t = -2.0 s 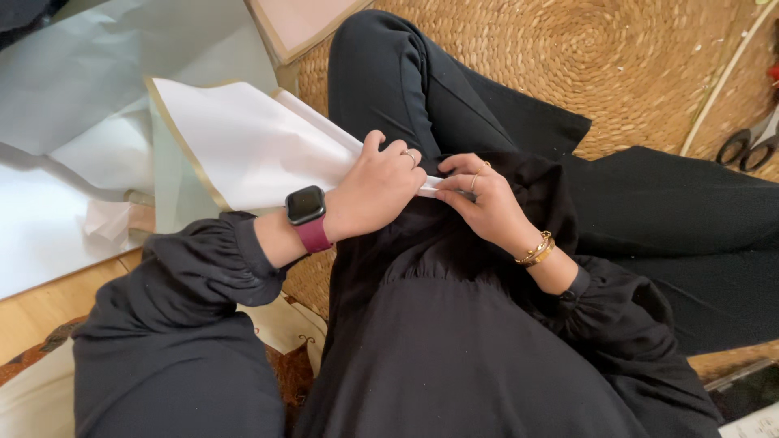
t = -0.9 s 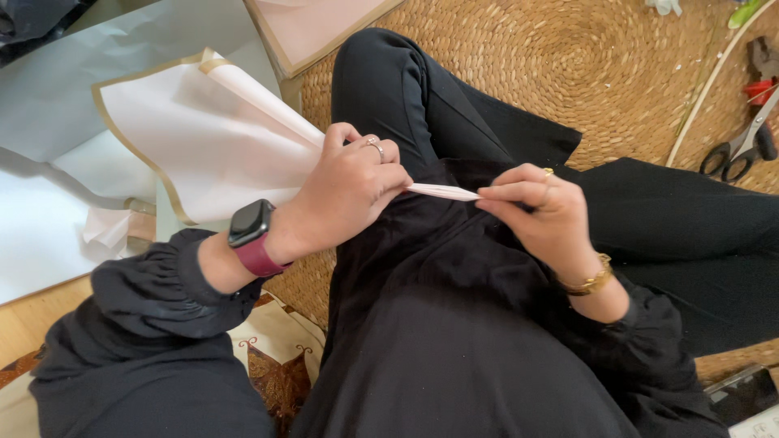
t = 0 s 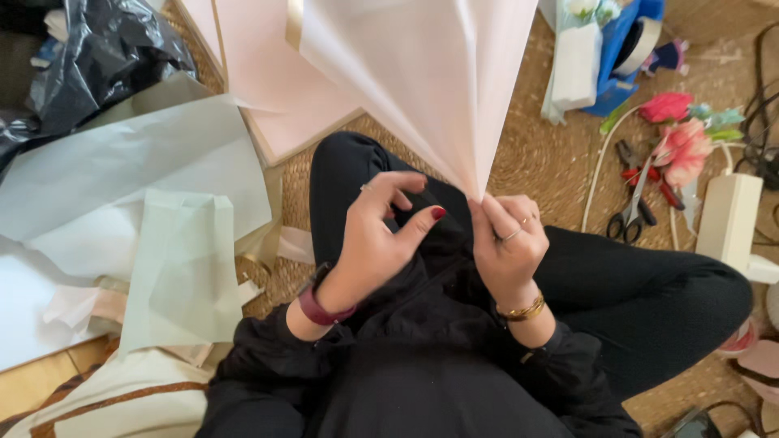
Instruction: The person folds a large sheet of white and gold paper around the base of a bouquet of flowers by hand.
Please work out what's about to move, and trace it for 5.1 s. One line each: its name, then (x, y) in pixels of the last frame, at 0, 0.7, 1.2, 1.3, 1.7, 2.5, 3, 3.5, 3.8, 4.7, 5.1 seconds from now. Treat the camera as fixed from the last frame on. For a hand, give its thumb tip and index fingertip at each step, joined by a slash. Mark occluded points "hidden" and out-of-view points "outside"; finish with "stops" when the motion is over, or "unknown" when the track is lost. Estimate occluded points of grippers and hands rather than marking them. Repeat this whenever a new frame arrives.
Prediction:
pale pink-white wrapping paper with gold border: (432, 61) (347, 73) (348, 134) (335, 136) (470, 70) (588, 67) (570, 74) (547, 72) (533, 89) (291, 204) (293, 195)
left hand: (438, 209)/(424, 185) outside (377, 89)/(332, 57) (345, 63)/(335, 53) outside (533, 215)/(550, 189) (521, 213)/(529, 191) (523, 206)/(524, 187) (492, 191)/(483, 184) (393, 279)/(388, 288) (363, 247)/(367, 241)
right hand: (476, 200)/(479, 198) (481, 217)/(479, 213) (484, 215)/(480, 212) (486, 215)/(483, 210) (502, 205)/(501, 209) (516, 224)/(507, 232) (508, 214)/(494, 205) (515, 211)/(504, 205) (502, 204)/(496, 198) (393, 240)/(386, 239) (390, 242)/(389, 241)

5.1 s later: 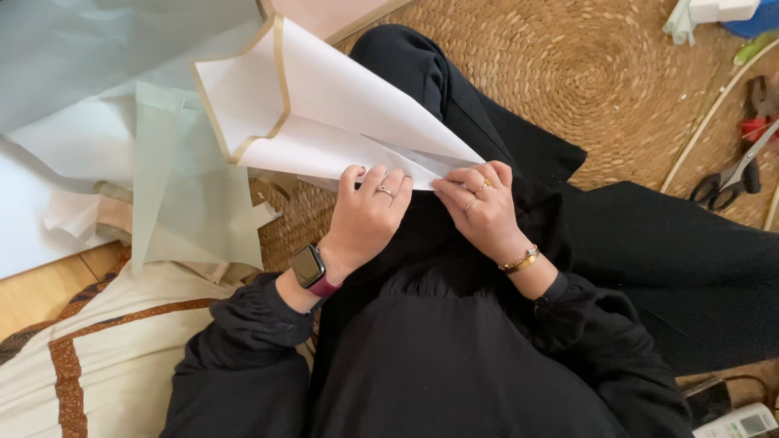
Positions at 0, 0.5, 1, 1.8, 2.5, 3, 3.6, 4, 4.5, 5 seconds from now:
pale pink-white wrapping paper with gold border: (323, 112) (318, 100) (325, 95) (338, 88) (335, 88) (322, 130) (291, 131) (297, 155) (299, 163) (317, 179)
left hand: (403, 187)/(409, 179) (405, 181)/(405, 191) (418, 174)/(412, 184) (423, 172)/(448, 157) (426, 173)/(443, 160) (426, 171)/(433, 162) (405, 188)/(408, 175) (421, 185)/(418, 180) (419, 192)/(414, 186) (434, 211)/(420, 212)
right hand: (437, 185)/(437, 183) (443, 191)/(446, 190) (445, 194)/(449, 193) (459, 189)/(464, 195) (438, 196)/(448, 181) (470, 181)/(476, 179) (447, 197)/(445, 190) (450, 201)/(444, 202) (450, 207)/(445, 210) (462, 220)/(455, 222)

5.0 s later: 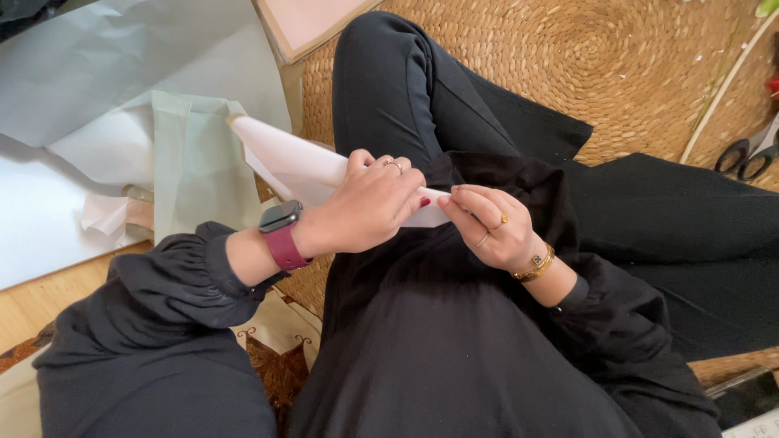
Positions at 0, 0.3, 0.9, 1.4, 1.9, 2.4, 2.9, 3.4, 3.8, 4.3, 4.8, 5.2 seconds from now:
pale pink-white wrapping paper with gold border: (307, 168) (297, 162) (270, 147) (288, 168) (289, 167) (265, 143) (270, 136) (292, 117) (302, 115) (292, 116) (294, 116) (297, 100)
left hand: (424, 193)/(413, 196) (425, 202)/(417, 202) (414, 198)/(408, 197) (433, 214)/(426, 204) (432, 216)/(428, 209) (410, 212)/(409, 210) (421, 193)/(416, 204) (424, 185)/(418, 188) (418, 202)/(418, 197) (419, 190)/(410, 198) (414, 170)/(404, 187) (419, 168)/(406, 188)
right hand: (451, 199)/(445, 201) (451, 230)/(451, 196) (459, 217)/(458, 211) (425, 253)/(459, 253) (451, 235)/(460, 206) (457, 226)/(463, 224) (463, 213)/(464, 212) (444, 196)/(449, 199) (440, 197)/(444, 201) (446, 195)/(443, 194) (449, 198)/(446, 198) (449, 194)/(453, 195)

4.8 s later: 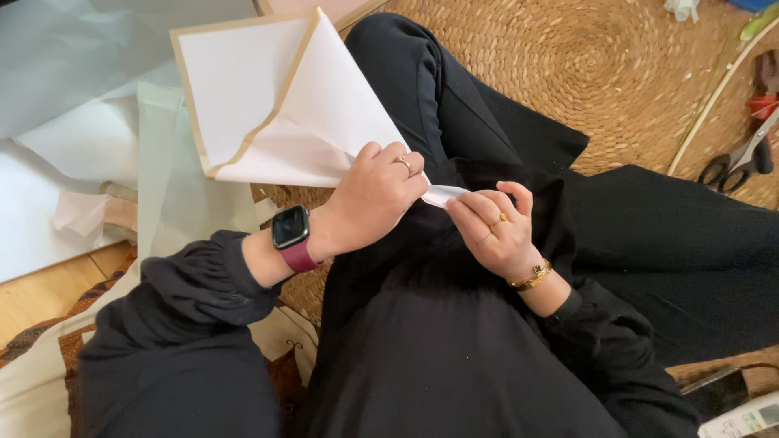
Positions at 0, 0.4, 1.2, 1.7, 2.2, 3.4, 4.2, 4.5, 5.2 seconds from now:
pale pink-white wrapping paper with gold border: (298, 116) (301, 99) (293, 129) (289, 104) (254, 108) (361, 216) (279, 155) (290, 93) outside
left hand: (420, 175)/(408, 192) (425, 173)/(411, 193) (415, 183)/(407, 195) (409, 165)/(394, 169) (400, 165)/(387, 166) (450, 208)/(454, 192) (444, 191)/(443, 200) (470, 186)/(461, 193) (520, 150)/(508, 112)
right hand: (452, 204)/(451, 204) (452, 200)/(456, 201) (444, 201)/(447, 200) (448, 200)/(448, 194) (447, 200)/(447, 199) (490, 211)/(490, 215) (508, 194)/(513, 194) (461, 219)/(477, 185) (525, 176)/(529, 181)

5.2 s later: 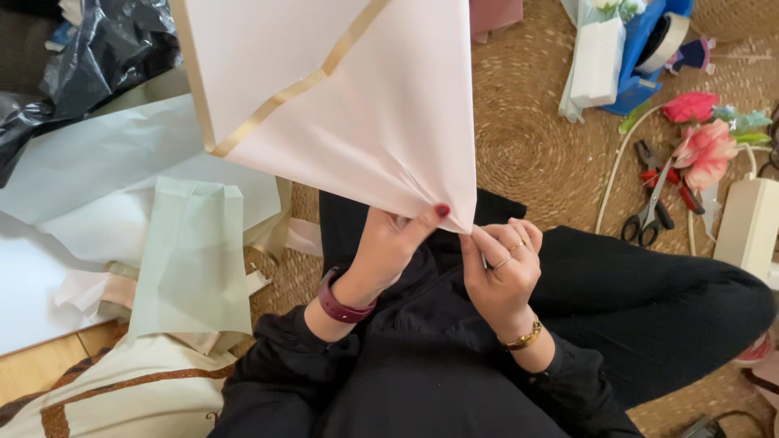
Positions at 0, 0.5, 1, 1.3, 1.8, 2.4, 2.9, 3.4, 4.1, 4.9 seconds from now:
pale pink-white wrapping paper with gold border: (353, 91) (377, 86) (418, 67) (377, 66) (443, 26) outside outside outside outside outside
left hand: (453, 207)/(443, 183) (355, 112)/(342, 111) (433, 187)/(409, 141) (478, 202)/(474, 177) (497, 153)/(492, 169) (624, 106)/(616, 42) (678, 11)/outside (629, 34)/(616, 9) outside outside
right hand: (463, 229)/(466, 232) (452, 232)/(456, 236) (458, 218)/(463, 226) (456, 213)/(460, 225) (464, 190)/(471, 190) (603, 125)/(604, 132) (609, 133)/(613, 133) (607, 141)/(614, 141) (578, 149)/(583, 150) (578, 158)/(587, 151)

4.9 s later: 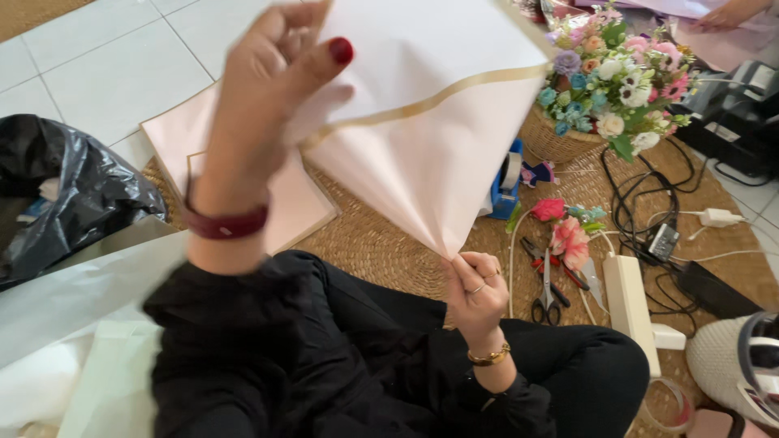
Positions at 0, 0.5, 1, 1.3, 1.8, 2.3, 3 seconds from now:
pale pink-white wrapping paper with gold border: (426, 122) (367, 139) (426, 110) (398, 127) (393, 123) (399, 121) (400, 128)
left hand: (348, 51)/(330, 37) outside/(239, 13) (254, 31)/(292, 73) (344, 42)/(358, 48) (348, 13)/(317, 6) (332, 49)/(339, 65) (329, 35)/(305, 38)
right hand: (445, 260)/(449, 254) (446, 265)/(449, 257) (461, 251)/(462, 245) stops

